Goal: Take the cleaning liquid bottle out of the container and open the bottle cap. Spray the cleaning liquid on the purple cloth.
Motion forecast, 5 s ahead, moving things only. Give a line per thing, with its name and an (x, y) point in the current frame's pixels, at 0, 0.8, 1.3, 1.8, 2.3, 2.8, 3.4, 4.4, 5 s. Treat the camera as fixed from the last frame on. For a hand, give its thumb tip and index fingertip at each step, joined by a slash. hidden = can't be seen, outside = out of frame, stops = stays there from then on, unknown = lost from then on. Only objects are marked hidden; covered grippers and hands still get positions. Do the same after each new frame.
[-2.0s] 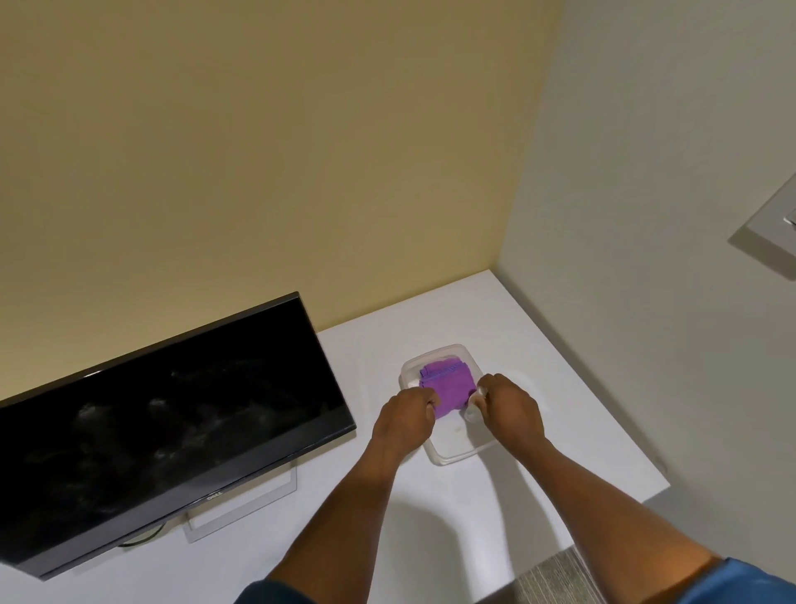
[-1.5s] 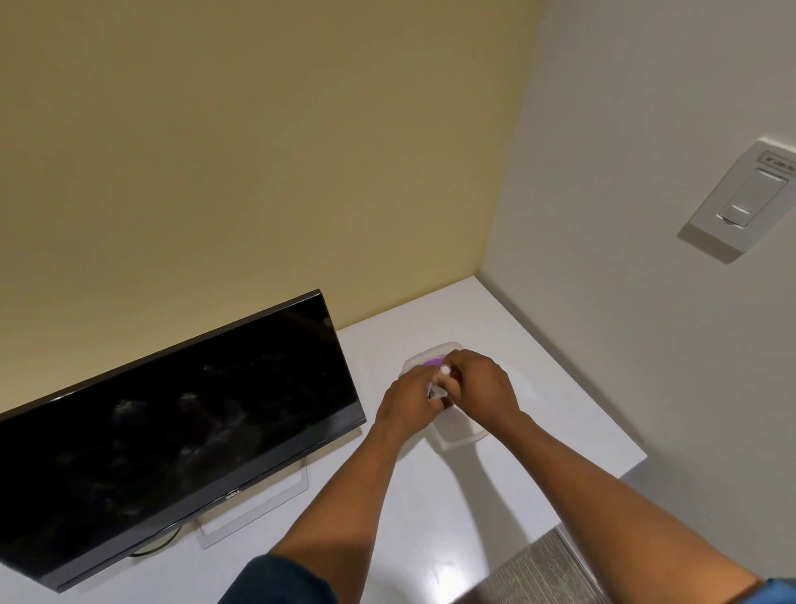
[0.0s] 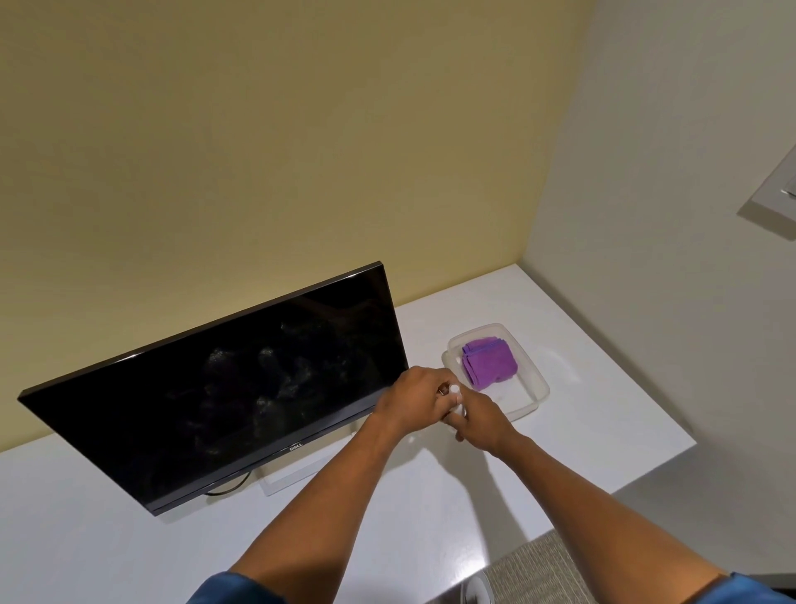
small white spray bottle: (456, 405) (467, 423) (482, 436) (483, 434) (488, 429) (515, 416) (547, 388) (560, 378) (541, 378)
small clear bottle cap: (454, 390) (435, 421) (425, 436) (432, 444) hidden hidden hidden hidden hidden
purple cloth: (489, 361) (489, 361) (489, 361) (489, 361) (489, 361) (489, 361) (493, 352) (501, 343) (483, 358)
left hand: (454, 395)/(454, 392) (438, 400)/(429, 402) (429, 435)/(425, 425) (433, 436)/(428, 433) (437, 452)/(431, 425) (475, 404)/(470, 383) (498, 373)/(496, 340) (504, 357)/(497, 330) (472, 350)/(470, 349)
right hand: (439, 409)/(436, 400) (457, 427)/(467, 430) (471, 446)/(478, 440) (479, 445)/(479, 434) (479, 440)/(483, 431) (500, 427)/(505, 417) (530, 398)/(534, 386) (545, 382)/(547, 374) (527, 375)/(531, 378)

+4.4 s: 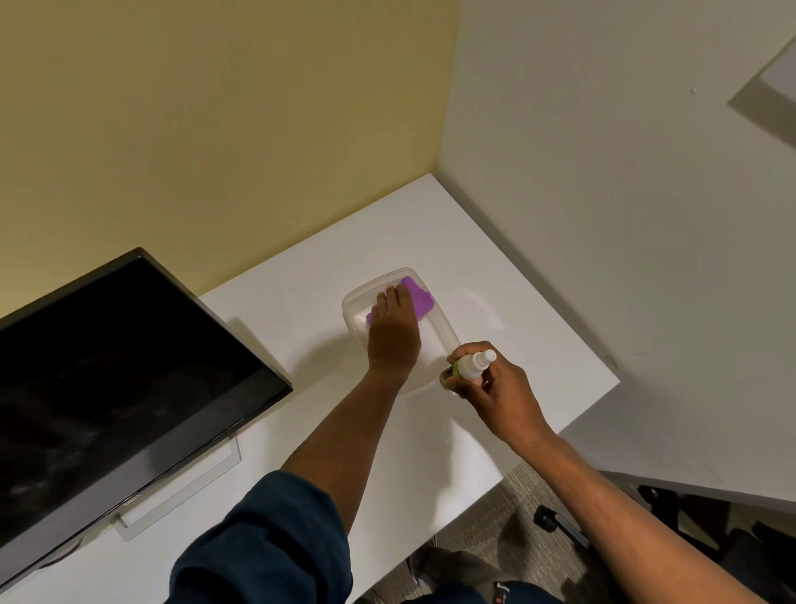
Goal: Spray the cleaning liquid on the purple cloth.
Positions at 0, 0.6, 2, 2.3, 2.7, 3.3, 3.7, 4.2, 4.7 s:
small white spray bottle: (469, 367) (440, 385) (271, 469) (252, 452) (248, 468) (255, 475) (281, 448) (293, 485) (358, 460)
purple cloth: (405, 301) (373, 343) (253, 457) (250, 458) (248, 458) (256, 455) (267, 451) (275, 452) (279, 446)
left hand: (410, 320)/(399, 285) (353, 341)/(357, 330) (253, 455)/(257, 435) (248, 457)/(248, 440) (247, 456)/(251, 440) (253, 453)/(258, 436) (255, 452)/(259, 433) (264, 452)/(268, 434) (259, 449)/(265, 430)
right hand: (449, 377)/(453, 362) (418, 390)/(427, 386) (255, 497)/(234, 441) (233, 481)/(219, 428) (232, 492)/(215, 441) (232, 503)/(218, 453) (265, 476)/(248, 435) (262, 520)/(267, 445) (338, 465)/(339, 474)

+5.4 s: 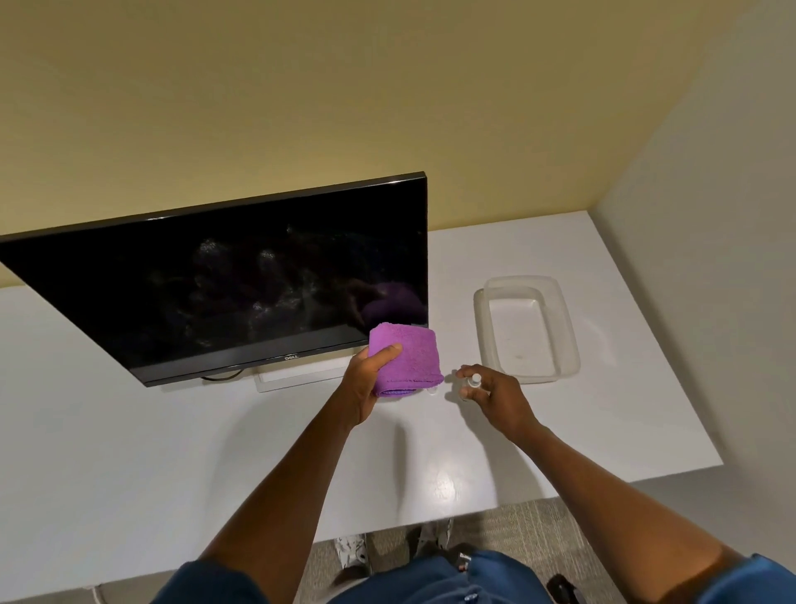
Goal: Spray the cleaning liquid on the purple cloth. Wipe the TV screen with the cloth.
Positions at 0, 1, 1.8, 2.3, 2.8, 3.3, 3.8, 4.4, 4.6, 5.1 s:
purple cloth: (404, 359) (399, 372) (355, 420) (354, 420) (310, 313) (304, 230) (202, 237) (164, 290) (193, 337) (82, 278)
left hand: (401, 349)/(397, 344) (392, 363)/(390, 353) (343, 410)/(354, 395) (338, 409)/(345, 394) (204, 302)/(215, 284) (35, 236)/(68, 219) outside/(57, 219) outside/(25, 197) outside/(22, 194) outside/(35, 221)
right hand: (460, 394)/(456, 380) (498, 405)/(485, 362) (351, 429)/(374, 396) (339, 429)/(353, 392) (292, 326)/(333, 290) (270, 247)/(334, 216) (181, 260)/(220, 224) (165, 327)/(158, 290) (187, 373)/(194, 343) (77, 300)/(91, 273)

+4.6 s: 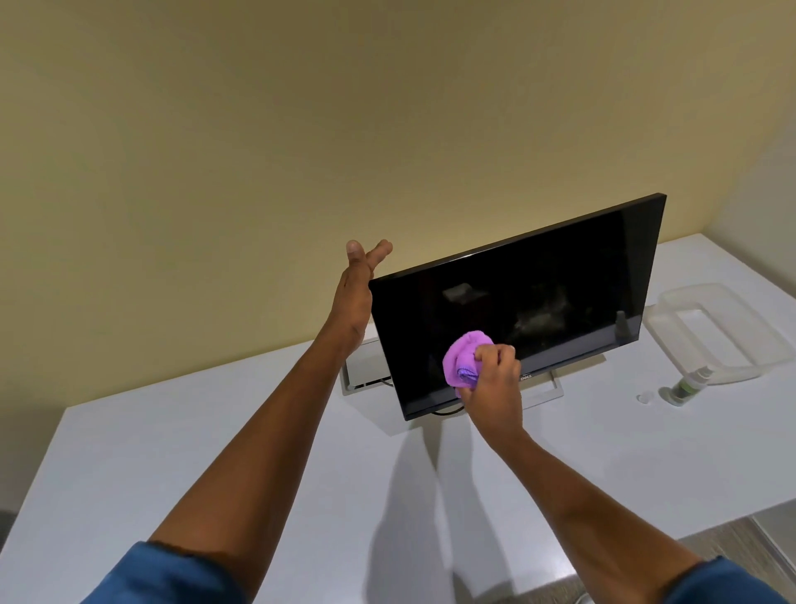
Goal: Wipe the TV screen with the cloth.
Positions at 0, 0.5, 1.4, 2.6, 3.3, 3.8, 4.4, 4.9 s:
purple cloth: (466, 359) (427, 304) (399, 328) (416, 319) (410, 365) (508, 292) (507, 275) (598, 246)
left hand: (349, 245)/(390, 245) (357, 239)/(412, 260) (343, 238)/(404, 258) (353, 307)/(396, 296) (355, 316)/(383, 315) (376, 279)/(369, 265) (454, 273)/(420, 260) (511, 257)/(474, 245)
right hand: (459, 395)/(474, 362) (414, 325)/(444, 296) (388, 354)/(413, 322) (425, 357)/(431, 315) (426, 397)/(423, 356) (502, 309)/(530, 272) (505, 301)/(532, 250) (589, 272)/(613, 225)

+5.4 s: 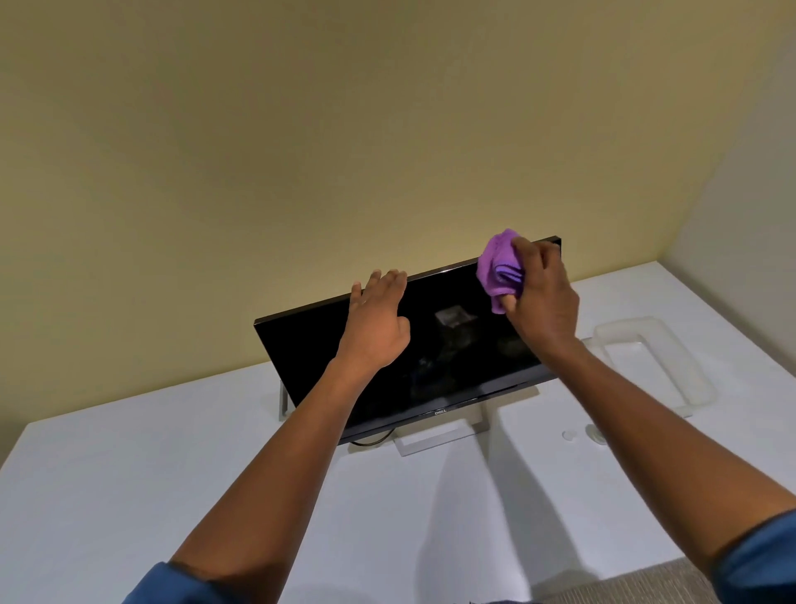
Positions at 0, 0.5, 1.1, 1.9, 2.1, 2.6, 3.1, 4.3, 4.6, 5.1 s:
purple cloth: (500, 268) (509, 341) (544, 300) (393, 372) (427, 369) (483, 354) (417, 398) (469, 282) (529, 291) (532, 360)
left hand: (393, 317)/(400, 270) (411, 334)/(406, 273) (415, 339)/(408, 274) (407, 303)/(403, 271) (400, 317)/(402, 272) (317, 342)/(314, 298) (307, 347)/(295, 306) (318, 338)/(296, 308) (317, 341)/(296, 308) (294, 348)/(283, 309)
right hand: (503, 297)/(515, 245) (508, 379)/(521, 334) (542, 334)/(565, 293) (406, 394)/(404, 351) (443, 400)/(446, 353) (469, 378)/(496, 343) (440, 425)/(434, 388) (471, 301)/(491, 260) (525, 315)/(550, 276) (516, 374)/(551, 357)

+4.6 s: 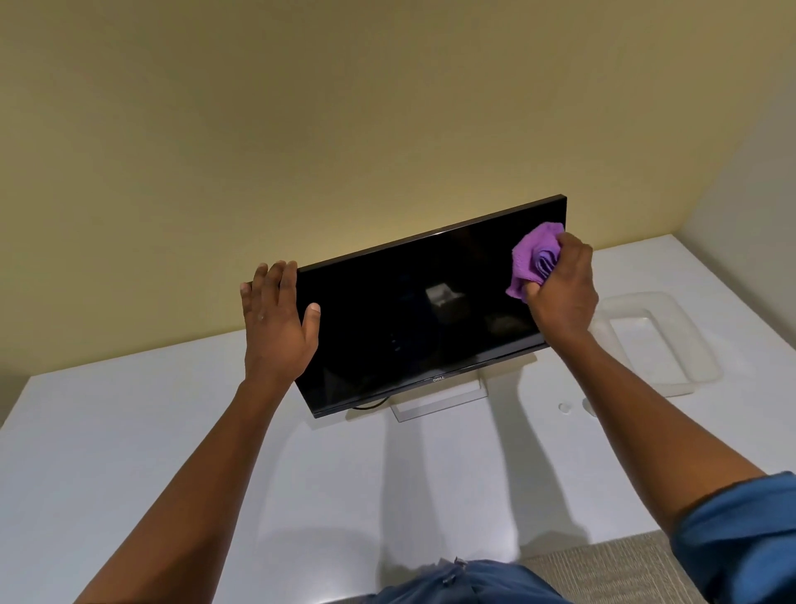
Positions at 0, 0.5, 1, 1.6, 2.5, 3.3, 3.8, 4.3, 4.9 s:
purple cloth: (535, 259) (532, 332) (442, 381) (336, 414) (294, 300) (428, 251) (500, 245) (539, 333) (533, 348)
left hand: (310, 303)/(288, 268) (285, 310)/(274, 269) (251, 303)/(241, 282) (243, 308)/(237, 282) (217, 294)/(251, 284) (319, 290)/(313, 263) (405, 273)/(397, 237) (390, 291)/(395, 240) (386, 292)/(395, 239)
right hand: (528, 284)/(558, 243) (516, 346)/(553, 329) (430, 392)/(460, 370) (329, 424)/(354, 403) (280, 293)/(324, 291) (430, 271)/(450, 233) (510, 278)/(510, 228) (531, 355)/(553, 321) (517, 368)/(543, 341)

